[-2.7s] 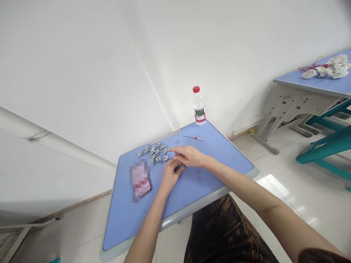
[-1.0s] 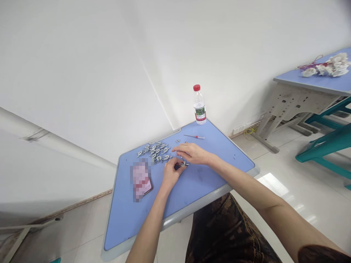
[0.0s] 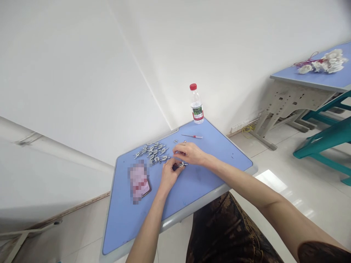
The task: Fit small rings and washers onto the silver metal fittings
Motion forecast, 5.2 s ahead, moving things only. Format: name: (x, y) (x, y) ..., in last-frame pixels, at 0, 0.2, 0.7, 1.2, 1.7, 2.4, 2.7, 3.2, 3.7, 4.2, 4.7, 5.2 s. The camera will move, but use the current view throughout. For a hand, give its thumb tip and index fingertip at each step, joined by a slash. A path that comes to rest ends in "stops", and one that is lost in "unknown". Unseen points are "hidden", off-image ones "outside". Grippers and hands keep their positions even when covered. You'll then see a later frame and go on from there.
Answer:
right hand: (174, 155)/(173, 155) (177, 154)/(171, 153) (175, 155)/(174, 153) (179, 151)/(176, 151) (176, 154)/(170, 154) (178, 154)/(169, 152) (177, 154)/(175, 156) (179, 153)/(172, 153) (179, 152)/(177, 154) (177, 158)/(174, 159) (174, 161)/(170, 164) (174, 158)/(176, 159)

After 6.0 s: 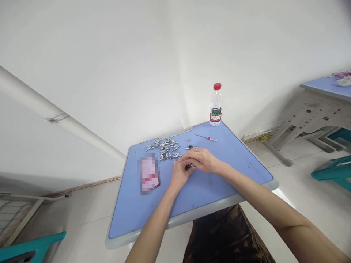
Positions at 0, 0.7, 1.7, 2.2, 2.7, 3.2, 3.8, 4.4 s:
silver metal fitting with dark body: (191, 166) (187, 166) (192, 165) (193, 164) (193, 165) (191, 166) (178, 162) (177, 161)
small thin screwdriver: hidden hidden (195, 158) (195, 159) (195, 158) (198, 147) (211, 145) hidden
left hand: (194, 166)/(195, 166) (193, 166)/(193, 168) (195, 166)/(196, 164) (195, 166)/(196, 164) (195, 167)/(196, 164) (193, 168)/(195, 165) (178, 163)/(181, 160) (178, 163)/(178, 160)
right hand: (188, 159)/(180, 159) (184, 159)/(183, 160) (191, 151)/(191, 152) (190, 154)/(183, 154) (192, 150)/(188, 154) (201, 136)/(198, 136) (211, 130)/(207, 129) (199, 146)/(197, 145)

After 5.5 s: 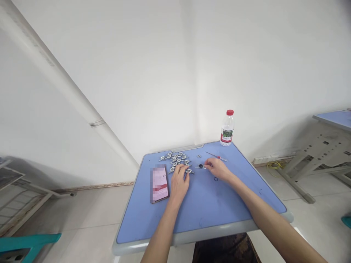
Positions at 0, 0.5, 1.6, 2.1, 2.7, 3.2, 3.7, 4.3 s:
silver metal fitting with dark body: (201, 166) (200, 178) (204, 183) stops
tiny metal clip: (199, 156) (199, 156) (199, 156) (199, 155) (206, 179) (204, 183) hidden hidden
left hand: (186, 173)/(190, 167) (199, 184)/(200, 178) (201, 186)/(205, 186) (201, 190)/(204, 183) (203, 189)/(203, 184) (203, 187)/(204, 184) (198, 188)/(203, 182) (195, 186)/(202, 179)
right hand: (207, 165)/(205, 167) (207, 177)/(206, 179) (213, 162)/(211, 165) (199, 156)/(202, 155) (211, 178)/(210, 180) (210, 184)/(209, 185) (209, 162)/(208, 162) (211, 163)/(209, 164)

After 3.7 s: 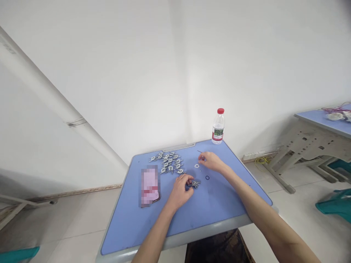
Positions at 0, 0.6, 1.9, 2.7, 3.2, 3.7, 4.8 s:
black rubber ring: (207, 178) (207, 178) (197, 178) hidden hidden hidden hidden
white washer ring: (197, 166) (197, 166) (197, 166) (197, 166) (197, 166) (196, 165) (187, 171)
left hand: (189, 188)/(195, 182) (186, 187)/(193, 179) (188, 186)/(194, 182) (188, 187)/(194, 182) (189, 185)/(194, 180) (187, 184)/(193, 179) (188, 174)/(185, 172)
right hand: (200, 162)/(199, 161) (203, 163)/(201, 164) (203, 180)/(201, 183) (195, 171)/(194, 175) (203, 164)/(201, 165) (198, 166)/(198, 165) (188, 175)/(190, 177)

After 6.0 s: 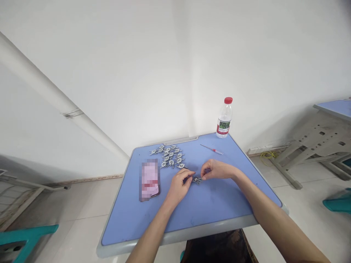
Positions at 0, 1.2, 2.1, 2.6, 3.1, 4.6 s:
silver metal fitting with dark body: (197, 180) (196, 180) (195, 186) stops
left hand: (191, 178)/(197, 175) (195, 182)/(195, 181) (195, 189)/(198, 186) (195, 189)/(198, 185) (192, 189)/(197, 188) (193, 189)/(196, 189)
right hand: (204, 179)/(203, 181) (205, 178)/(202, 180) (203, 184)/(203, 187) (204, 185)/(204, 187) (200, 190)/(203, 194) (204, 186)/(205, 188)

